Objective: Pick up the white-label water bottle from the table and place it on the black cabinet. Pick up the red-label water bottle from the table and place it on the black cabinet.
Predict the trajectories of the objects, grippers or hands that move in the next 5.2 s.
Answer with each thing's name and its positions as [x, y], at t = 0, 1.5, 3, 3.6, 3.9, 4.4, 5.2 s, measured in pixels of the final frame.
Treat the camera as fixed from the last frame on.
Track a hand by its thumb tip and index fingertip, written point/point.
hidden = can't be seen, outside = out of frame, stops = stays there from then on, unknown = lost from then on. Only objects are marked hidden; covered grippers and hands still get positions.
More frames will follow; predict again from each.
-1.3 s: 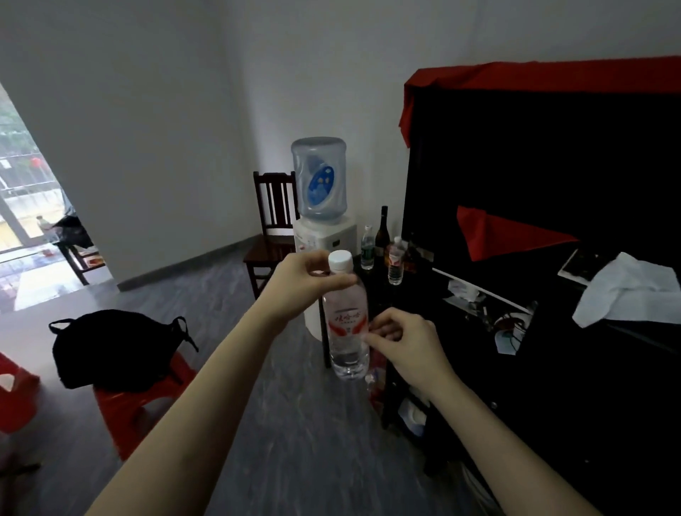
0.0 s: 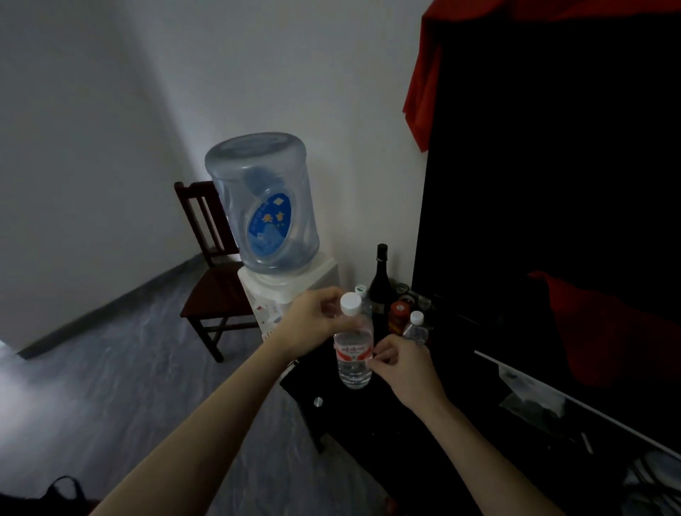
white-capped water bottle with white and red label: [353, 344] [331, 329] hidden hidden hidden hidden hidden
left hand: [360, 325]/[357, 307] [333, 323]/[337, 315] [488, 393]/[517, 381] unknown
right hand: [367, 360]/[376, 361] [332, 343]/[339, 349] [520, 477]/[540, 481] unknown

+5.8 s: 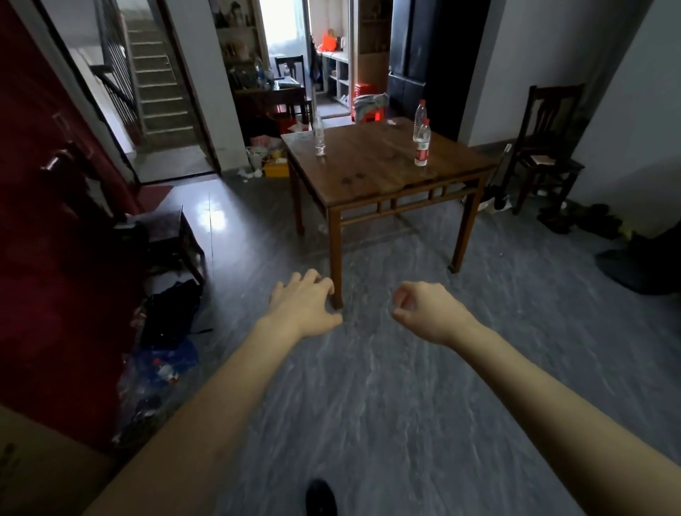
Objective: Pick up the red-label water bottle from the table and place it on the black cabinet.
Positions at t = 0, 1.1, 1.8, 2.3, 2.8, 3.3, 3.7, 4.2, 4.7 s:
red-capped water bottle with red label: [422, 145] [422, 145] [422, 145] [422, 145] [422, 145] [424, 144] [425, 143] [431, 110] [443, 103]
left hand: [345, 315]/[333, 290] [374, 175]/[369, 170] [421, 141]/[418, 138] [414, 130]/[411, 128] [423, 133]/[416, 129] [430, 130]/[429, 127] [430, 129]/[430, 127] [438, 93]/[436, 93] [453, 78]/[451, 76]
right hand: [393, 309]/[395, 307] [399, 178]/[400, 180] [442, 143]/[442, 146] [427, 134]/[428, 135] [433, 139]/[434, 140] [436, 139]/[436, 140] [436, 136]/[436, 136] [444, 116]/[444, 112] [448, 107]/[451, 104]

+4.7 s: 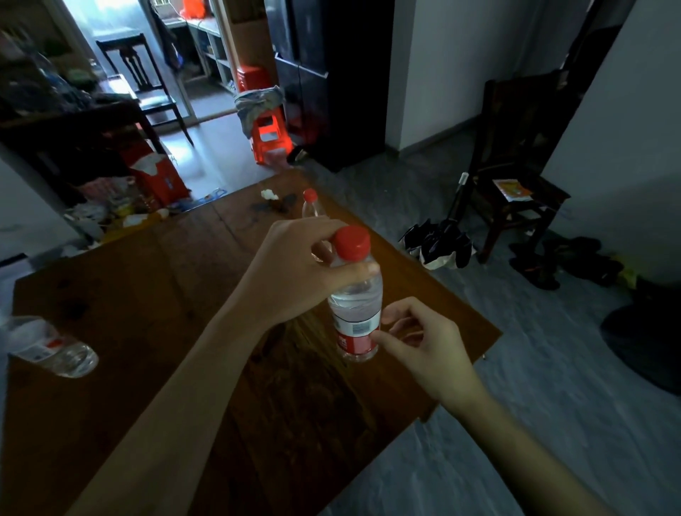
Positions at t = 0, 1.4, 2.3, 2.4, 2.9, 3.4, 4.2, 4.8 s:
red-capped water bottle with red label: [355, 297] outside hidden hidden hidden hidden hidden hidden
right hand: [373, 337]/[382, 322] outside unknown

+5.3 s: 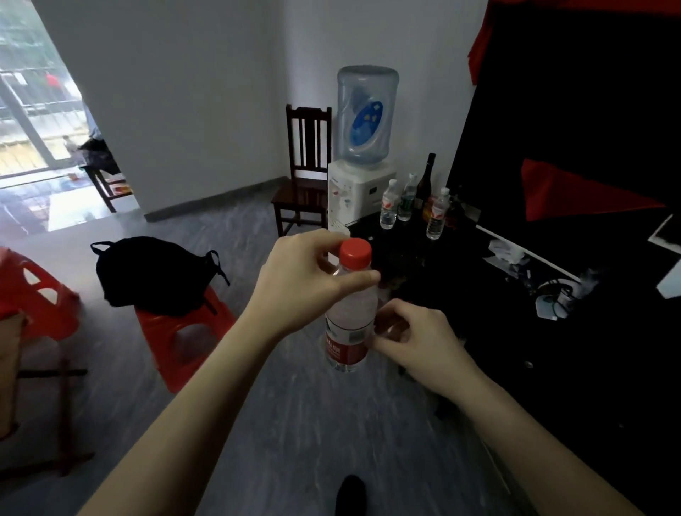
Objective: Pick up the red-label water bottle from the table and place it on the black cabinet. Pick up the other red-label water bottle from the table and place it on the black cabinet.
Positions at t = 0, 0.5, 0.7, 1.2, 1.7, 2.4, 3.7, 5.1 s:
red-capped water bottle with red label: [351, 307] [365, 191] [371, 177] [389, 144] [416, 170] [420, 213] [417, 171] hidden
left hand: [380, 272]/[365, 262] [385, 160]/[379, 154] [389, 148]/[385, 141] [403, 128]/[402, 122] [424, 158]/[425, 154] [424, 203]/[427, 198] [445, 153]/[456, 145] [382, 464]/[425, 506]
right hand: [362, 338]/[371, 325] [372, 217]/[377, 211] [376, 203]/[381, 199] [391, 168]/[398, 168] [414, 186]/[420, 187] [420, 219]/[425, 221] [462, 159]/[470, 161] [331, 502]/outside

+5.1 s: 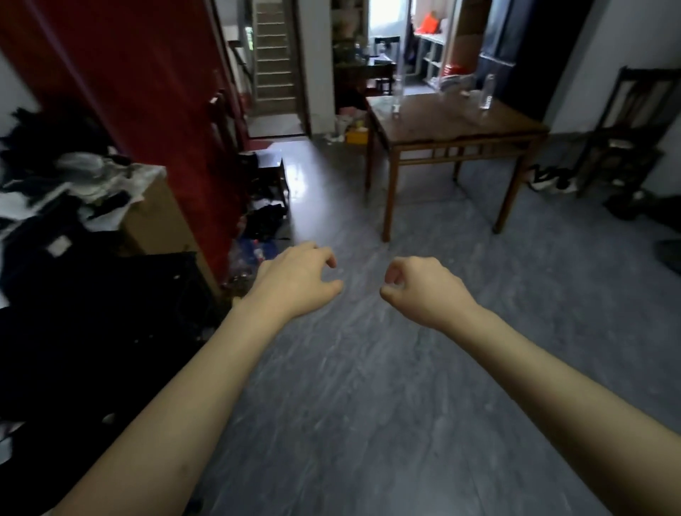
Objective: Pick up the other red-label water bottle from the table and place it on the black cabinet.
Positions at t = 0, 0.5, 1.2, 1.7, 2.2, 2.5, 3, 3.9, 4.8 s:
left hand: [347, 277]/[338, 260] [455, 229]/[447, 217] [450, 154]/[444, 149] [490, 122]/[484, 119] [496, 106]/[489, 105] [486, 97]/[480, 98] [490, 84]/[486, 84] [518, 72]/[514, 72] [496, 75]/[494, 77]
right hand: [380, 286]/[385, 282] [484, 250]/[483, 251] [468, 163]/[469, 166] [501, 133]/[502, 135] [501, 116]/[503, 117] [491, 101]/[493, 103] [493, 88]/[494, 90] [525, 77]/[525, 80] [504, 76]/[504, 79]

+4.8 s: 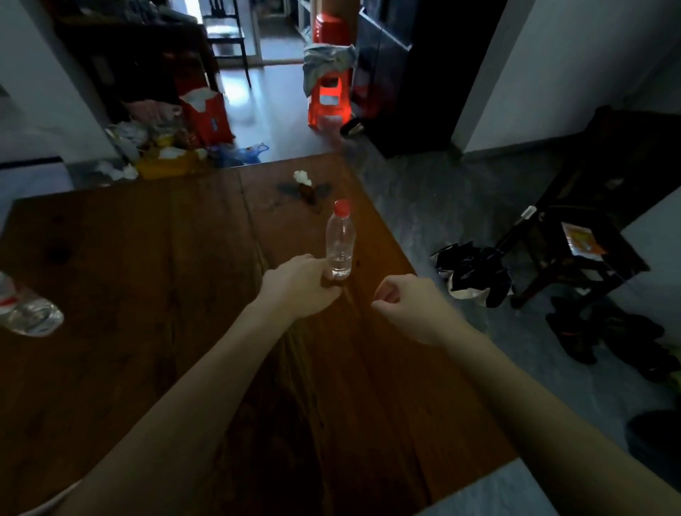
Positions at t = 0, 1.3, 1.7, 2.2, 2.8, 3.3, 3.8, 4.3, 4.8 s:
clear unlabeled bottle with red cap: [340, 241] [356, 226] [351, 237] [288, 263] outside hidden hidden hidden hidden
left hand: [341, 283]/[335, 275] [376, 220]/[363, 202] [375, 225]/[355, 206] [318, 245]/[290, 224] unknown
right hand: [370, 298]/[372, 297] [378, 264]/[377, 254] [369, 263]/[370, 251] [316, 282]/[316, 272] outside unknown

